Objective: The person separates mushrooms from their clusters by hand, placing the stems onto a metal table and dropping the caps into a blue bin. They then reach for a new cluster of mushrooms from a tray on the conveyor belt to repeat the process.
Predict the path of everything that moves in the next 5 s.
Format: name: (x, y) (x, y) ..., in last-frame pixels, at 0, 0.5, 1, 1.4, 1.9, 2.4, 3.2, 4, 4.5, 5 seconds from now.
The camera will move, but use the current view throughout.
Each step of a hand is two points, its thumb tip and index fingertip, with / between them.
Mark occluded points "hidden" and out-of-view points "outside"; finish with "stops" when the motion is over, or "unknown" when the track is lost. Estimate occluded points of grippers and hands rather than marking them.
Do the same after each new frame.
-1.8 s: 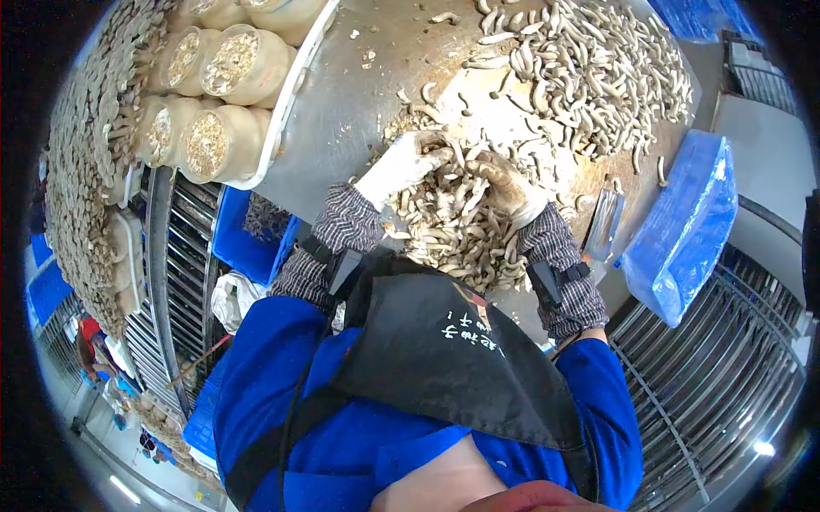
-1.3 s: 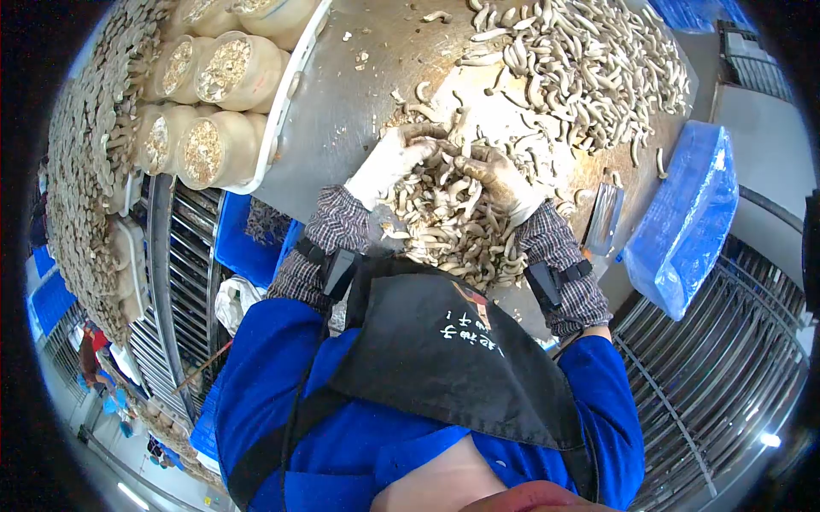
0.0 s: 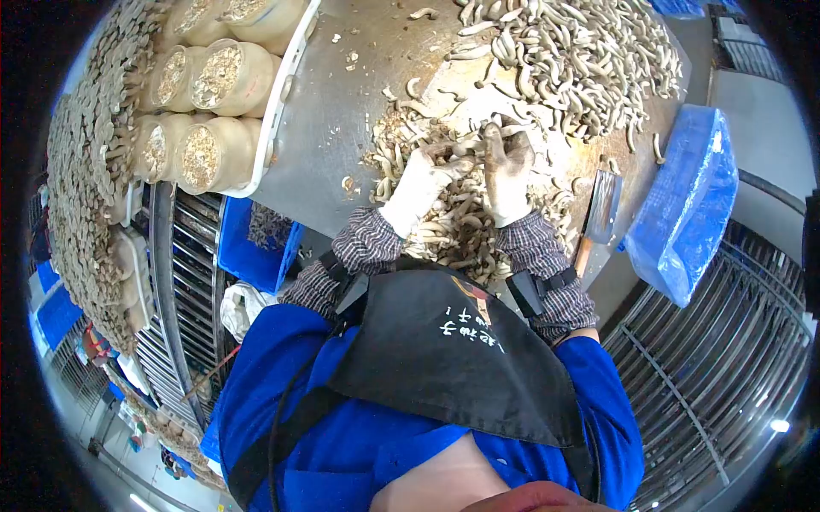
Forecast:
handful of small brown-capped mushrooms: (438, 159) (448, 154) (440, 150) (437, 140) (415, 126) (410, 142) (396, 129) (329, 181) (366, 178) (389, 168)
small bunch of pale mushroom stems: (507, 133) (491, 138) (505, 131) (502, 128) (506, 92) hidden hidden hidden hidden hidden
left hand: (467, 164)/(471, 145) (464, 157)/(460, 149) (455, 150)/(449, 139) (452, 139)/(461, 135) (407, 105)/(414, 106) (404, 128)/(411, 120) (384, 111)/(395, 116) (323, 164)/(328, 160) (375, 175)/(378, 166) (403, 161)/(401, 157)
right hand: (492, 128)/(489, 130) (468, 144)/(478, 131) (487, 128)/(495, 118) (494, 127)/(494, 120) (519, 88)/(509, 82) (466, 115)/(459, 100) (473, 94)/(469, 99) (532, 38)/(522, 40) (451, 162)/(434, 139) (487, 150)/(480, 145)

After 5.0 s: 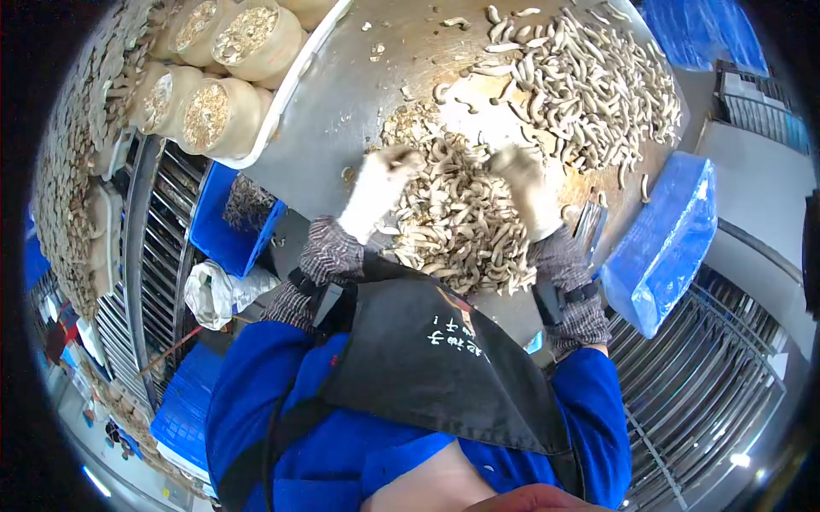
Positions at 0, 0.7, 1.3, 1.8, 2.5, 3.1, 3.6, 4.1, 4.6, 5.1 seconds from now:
handful of small brown-capped mushrooms: (401, 165) (378, 177) (404, 180) (413, 209) (374, 177) (390, 189) (375, 198) (359, 192) (396, 176) (390, 141)
left hand: (418, 160)/(414, 156) (393, 178)/(381, 165) (420, 186)/(418, 171) (424, 216)/(426, 205) (379, 179)/(388, 157) (404, 191)/(402, 177) (383, 205)/(376, 183) (366, 184)/(374, 182) (419, 179)/(406, 162) (401, 142)/(399, 131)
right hand: (500, 164)/(493, 159) (452, 171)/(459, 159) (439, 187)/(436, 179) (426, 226)/(419, 219) (419, 181)/(432, 157) (432, 192)/(437, 177) (565, 139)/(539, 128) (396, 190)/(417, 188) (492, 154)/(483, 153) (443, 167)/(454, 154)

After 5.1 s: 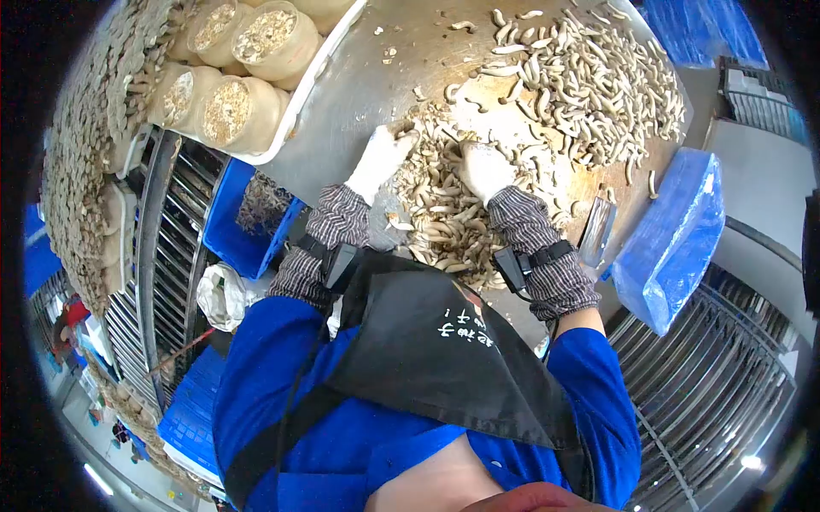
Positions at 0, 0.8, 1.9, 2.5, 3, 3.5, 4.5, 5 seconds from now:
handful of small brown-capped mushrooms: (404, 138) (450, 160) (435, 184) (474, 161) (485, 158) (473, 156) stops
small bunch of pale mushroom stems: hidden hidden hidden (504, 164) (506, 159) (577, 113) hidden hidden
left hand: (415, 138)/(412, 129) (465, 168)/(460, 150) (446, 199)/(445, 177) (494, 169)/(483, 162) (499, 159)/(495, 162) (472, 141)/(481, 144) (480, 137)/(494, 145) (479, 124)/(498, 139)
right hand: (455, 164)/(466, 152) (563, 119)/(550, 115) (570, 135)/(560, 129) (520, 152)/(512, 148) (515, 159)/(512, 156) (600, 121)/(587, 114) (544, 109)/(549, 111) (525, 107)/(527, 105)

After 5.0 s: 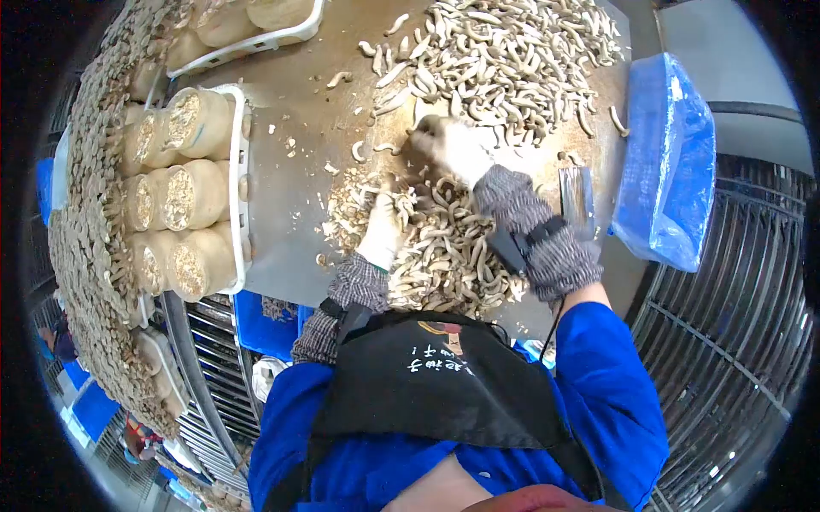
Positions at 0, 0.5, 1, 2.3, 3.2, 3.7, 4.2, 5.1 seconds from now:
handful of small brown-capped mushrooms: (402, 204) (401, 220) (403, 243) (354, 276) (378, 284) (399, 293) (396, 313) (354, 327)
left hand: (389, 176)/(415, 179) (391, 203)/(405, 200) (390, 220)/(417, 220) (342, 263)/(350, 259) (379, 271)/(387, 263) (415, 295)/(416, 277) (403, 303)/(415, 300) (334, 312)/(348, 313)
right hand: (418, 138)/(424, 129) (482, 167)/(487, 150) (446, 204)/(442, 194) (435, 259)/(435, 238) (464, 220)/(474, 190) (442, 280)/(433, 261) (443, 284)/(432, 265) (406, 295)/(395, 278)

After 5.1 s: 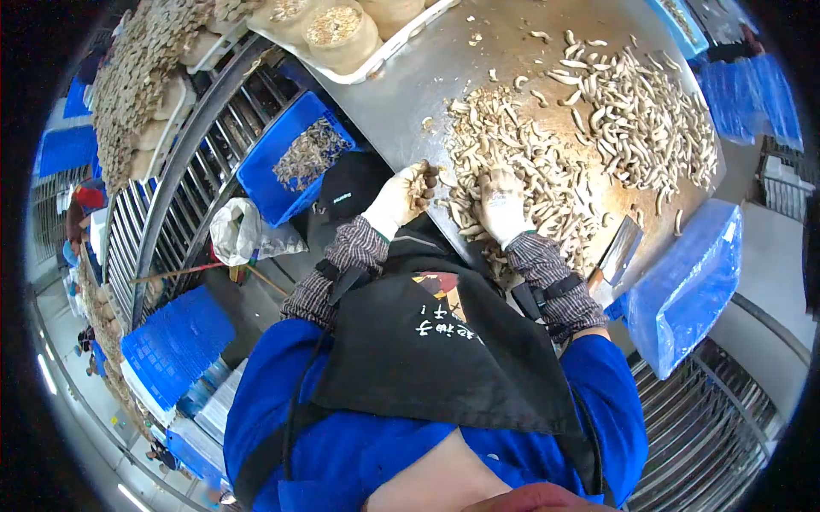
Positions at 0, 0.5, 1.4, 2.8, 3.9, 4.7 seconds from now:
handful of small brown-capped mushrooms: (422, 186) (472, 162) (514, 170) (474, 142) (518, 170) (434, 150)
left hand: (419, 158)/(429, 169) (486, 150)/(493, 147) (529, 180)/(525, 176) (471, 119)/(483, 122) (529, 167)/(531, 169) (435, 133)/(446, 133)
right hand: (478, 199)/(484, 179) (510, 181)/(509, 167) (537, 192)/(539, 166) (657, 135)/(665, 131) (532, 180)/(542, 169) (505, 159)/(512, 146)

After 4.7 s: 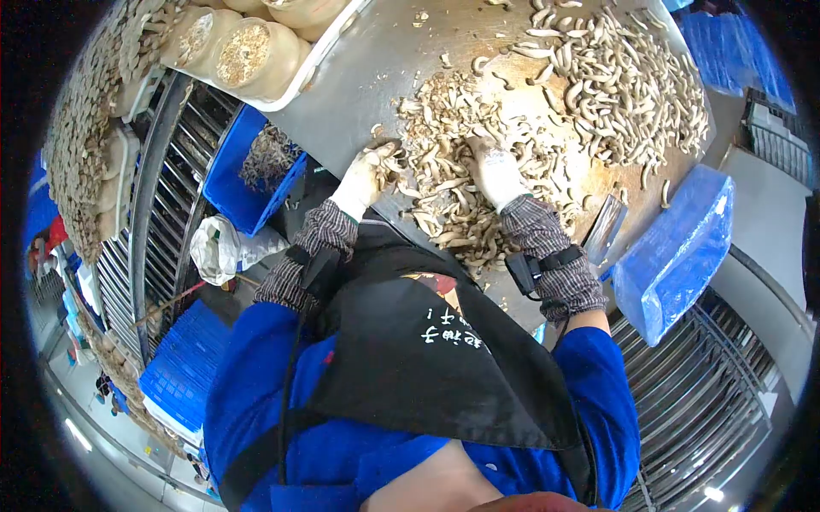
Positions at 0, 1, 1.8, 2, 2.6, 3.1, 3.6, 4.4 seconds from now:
handful of small brown-capped mushrooms: (388, 165) (392, 146) (395, 140) (387, 146) (445, 189) (459, 173) (446, 174) (403, 168)
left hand: (386, 146)/(398, 142) (404, 144)/(411, 137) (385, 119)/(396, 124) (386, 130)/(396, 128) (450, 197)/(455, 182) (478, 186)/(480, 171) (445, 165)/(449, 173) (392, 144)/(410, 147)
right hand: (469, 159)/(476, 142) (462, 112)/(455, 111) (492, 135)/(495, 130) (571, 116)/(554, 107) (491, 169)/(496, 159) (514, 171)/(510, 167) (485, 180)/(480, 177) (494, 133)/(500, 122)

